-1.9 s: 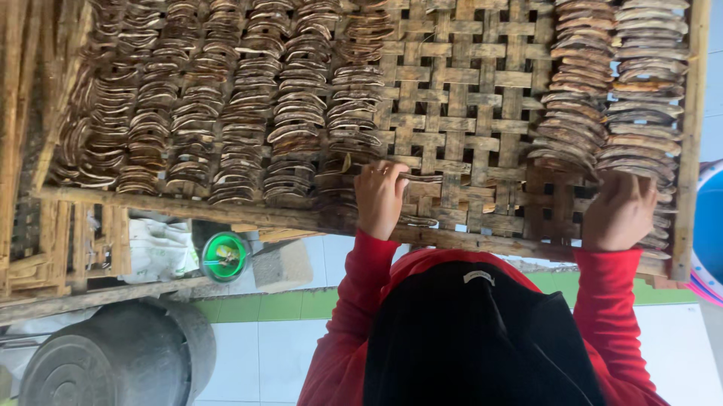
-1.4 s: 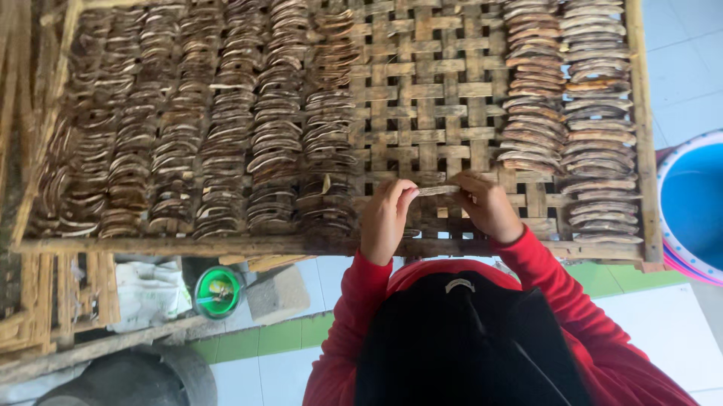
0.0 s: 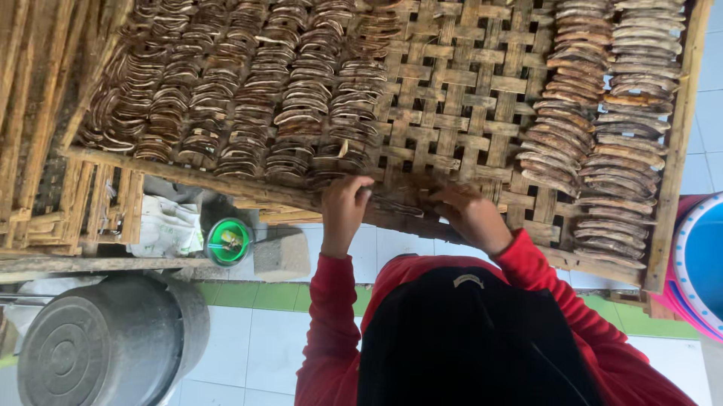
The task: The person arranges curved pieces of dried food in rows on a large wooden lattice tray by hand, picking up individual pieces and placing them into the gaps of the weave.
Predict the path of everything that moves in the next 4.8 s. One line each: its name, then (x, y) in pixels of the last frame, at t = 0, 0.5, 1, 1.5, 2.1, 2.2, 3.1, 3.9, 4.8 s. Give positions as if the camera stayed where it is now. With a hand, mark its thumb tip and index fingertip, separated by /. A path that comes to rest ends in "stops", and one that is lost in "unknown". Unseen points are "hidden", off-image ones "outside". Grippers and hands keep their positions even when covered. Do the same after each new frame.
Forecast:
thin dried banana slice: (398, 208) (386, 201) (414, 188) (553, 197) (554, 193) stops
curved dried banana slice: hidden hidden hidden hidden hidden hidden (323, 172) (538, 202) (561, 201)
left hand: (370, 190)/(370, 180) (374, 199)/(370, 193) (403, 178)/(402, 175) (537, 189)/(536, 181) (504, 189)/(495, 185) (456, 189)/(446, 185) (327, 185)/(309, 160) (527, 191)/(514, 187) (514, 191)/(515, 186)
right hand: (441, 201)/(439, 194) (408, 223)/(403, 206) (418, 207)/(422, 193) (572, 219)/(572, 203) (571, 199)/(577, 199) (536, 183)/(538, 180) (357, 174)/(342, 165) (548, 212)/(554, 204) (596, 221)/(594, 215)

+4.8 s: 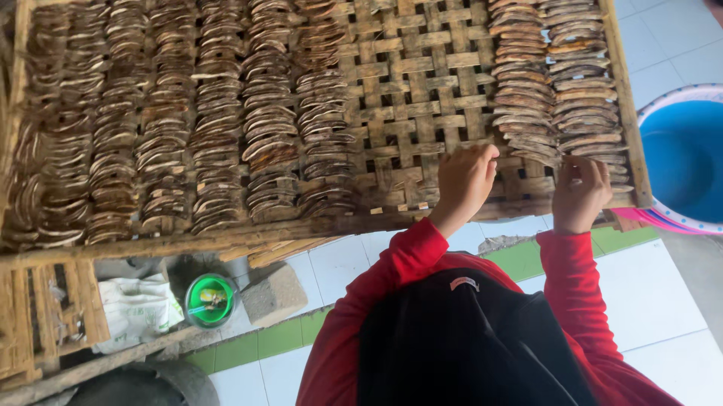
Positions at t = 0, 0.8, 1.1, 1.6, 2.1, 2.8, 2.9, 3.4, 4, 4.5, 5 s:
reddish dried banana slice: hidden (331, 184) (311, 179) (444, 167) (530, 171) (521, 164) (530, 163) stops
brown dried banana slice: hidden hidden hidden (328, 208) (328, 208) (328, 208) (327, 210) (320, 215) (377, 211) (538, 172) (541, 177)
left hand: (492, 162)/(492, 156) (327, 279)/(328, 269) (295, 219)/(278, 201) (421, 172)/(414, 164) (509, 164)/(502, 159) (389, 174)/(388, 166) (329, 186)/(326, 178) (298, 225)/(286, 215) (357, 205)/(349, 198) (516, 175)/(514, 166) (511, 177)/(513, 174)
right hand: (570, 164)/(567, 159) (348, 194)/(341, 188) (310, 185)/(295, 174) (455, 198)/(455, 177) (559, 183)/(563, 173) (511, 166)/(511, 163) (435, 177)/(432, 170) (342, 213)/(343, 203) (367, 218)/(364, 183) (556, 184)/(568, 172) (570, 186)/(575, 187)

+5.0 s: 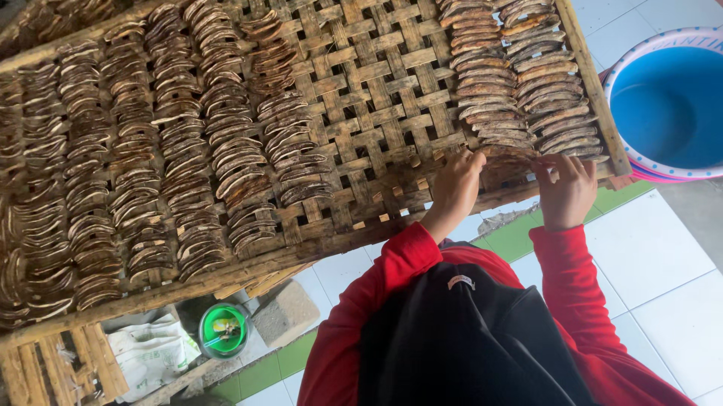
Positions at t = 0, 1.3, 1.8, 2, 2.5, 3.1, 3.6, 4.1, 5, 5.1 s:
brown dried banana slice: (507, 161) (487, 166) stops
curved dried banana slice: hidden (277, 199) (316, 165) (360, 182) (461, 178) (486, 177) stops
dark dried banana slice: hidden hidden hidden hidden (373, 218) (373, 218) (372, 211) (426, 191) (488, 185) (486, 188)
left hand: (477, 168)/(479, 164) (292, 258)/(288, 253) (312, 201)/(301, 197) (354, 187)/(347, 183) (443, 190)/(433, 179) (470, 209)/(468, 186) (384, 225)/(363, 218) (429, 197)/(418, 184) (459, 201)/(458, 195) (451, 201)/(452, 195)
right hand: (536, 165)/(542, 165) (304, 202)/(301, 199) (323, 186)/(308, 177) (382, 196)/(378, 174) (488, 189)/(488, 177) (506, 182)/(508, 171) (473, 181)/(474, 177) (450, 208)/(448, 195) (519, 181)/(517, 175) (524, 175)/(521, 169)

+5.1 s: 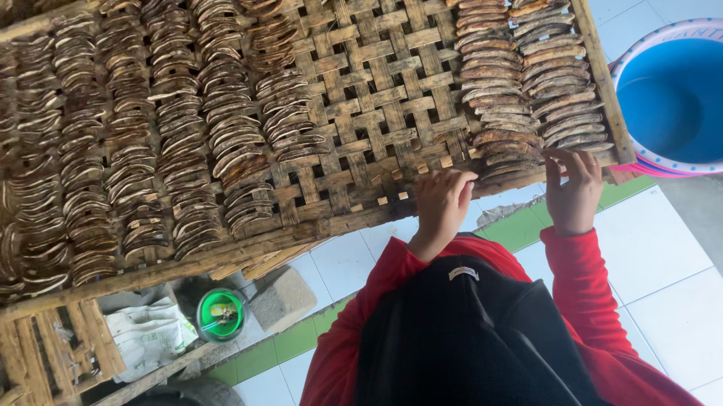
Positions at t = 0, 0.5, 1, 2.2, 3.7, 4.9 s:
dark dried banana slice: (508, 169) (480, 172) (518, 174) hidden hidden hidden
slender dried banana slice: hidden hidden (302, 156) (302, 156) (472, 181) hidden
gray-brown dried banana slice: hidden hidden hidden hidden (284, 150) (268, 131)
left hand: (470, 183)/(472, 176) (475, 195)/(474, 178) (488, 196)/(488, 180) (283, 261)/(274, 261) (379, 222)/(376, 213) (309, 211)/(305, 208)
right hand: (547, 159)/(544, 152) (493, 182)/(486, 169) (542, 175)/(553, 173) (304, 180)/(302, 179) (480, 179)/(485, 179) (271, 159)/(263, 147)

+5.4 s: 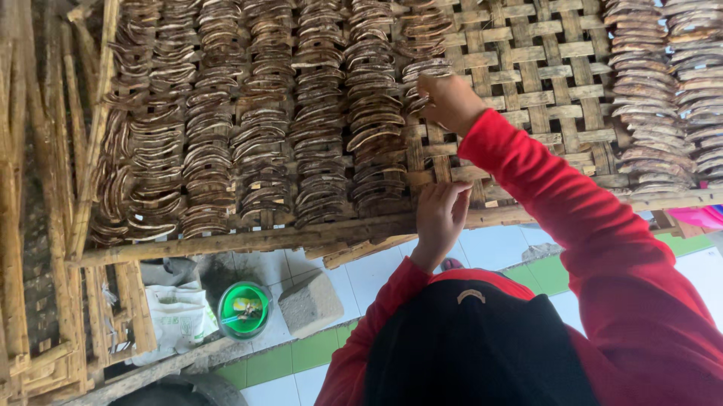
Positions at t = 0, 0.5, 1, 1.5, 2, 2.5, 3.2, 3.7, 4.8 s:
gray-brown dried banana slice: (420, 99) (571, 165) (596, 173) (598, 174) (591, 184) hidden hidden hidden (601, 182)
curved dried banana slice: hidden (427, 103) (427, 103) (427, 103) (427, 103) (427, 103) (413, 81) (496, 127) (598, 167)
dark dried banana slice: hidden hidden hidden hidden (423, 96) (423, 96) (417, 73) (474, 113) (509, 119)
left hand: (468, 190)/(466, 186) (478, 191)/(479, 187) (481, 195)/(481, 190) (478, 195)/(479, 191) (478, 197)/(478, 192) (473, 199)/(473, 193) (473, 199)/(475, 192) (477, 196)/(477, 188) (551, 186)/(546, 149)
right hand: (419, 106)/(419, 97) (607, 160)/(604, 148) (627, 174)/(629, 163) (624, 170)/(625, 166) (591, 186)/(594, 175) (467, 120)/(466, 116) (408, 111)/(410, 84) (524, 117)/(517, 115) (619, 164)/(626, 163)

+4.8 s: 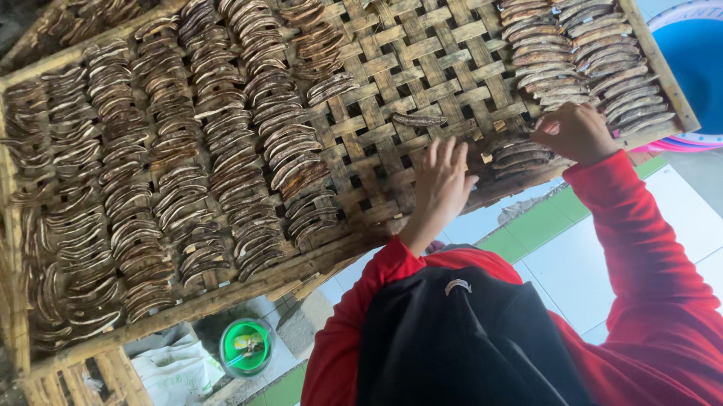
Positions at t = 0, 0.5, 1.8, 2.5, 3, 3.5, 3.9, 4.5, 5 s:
dark dried banana slice: (419, 120) (427, 123) (505, 134) hidden hidden hidden hidden (503, 143) (503, 143)
curved dried banana slice: (333, 91) (333, 91) (333, 91) (333, 91) (320, 101) (316, 90) (359, 108) (486, 113) (505, 129)
brown dried banana slice: (329, 83) (329, 83) (329, 83) (329, 83) hidden hidden hidden (439, 140) (427, 152)
left hand: (474, 177)/(460, 142) (400, 110)/(401, 111) (489, 135)/(483, 135) (382, 218)/(377, 214) (348, 223)/(342, 219) (357, 218)/(351, 215) (357, 221)/(350, 218) (426, 171)/(422, 154) (419, 165)/(414, 146)
right hand: (537, 137)/(544, 134) (540, 121)/(549, 121) (514, 125)/(512, 117) (350, 84)/(350, 81) (314, 126)/(305, 102) (322, 111)/(318, 101) (364, 96)/(356, 93) (502, 112)/(496, 104) (519, 132)/(516, 120)

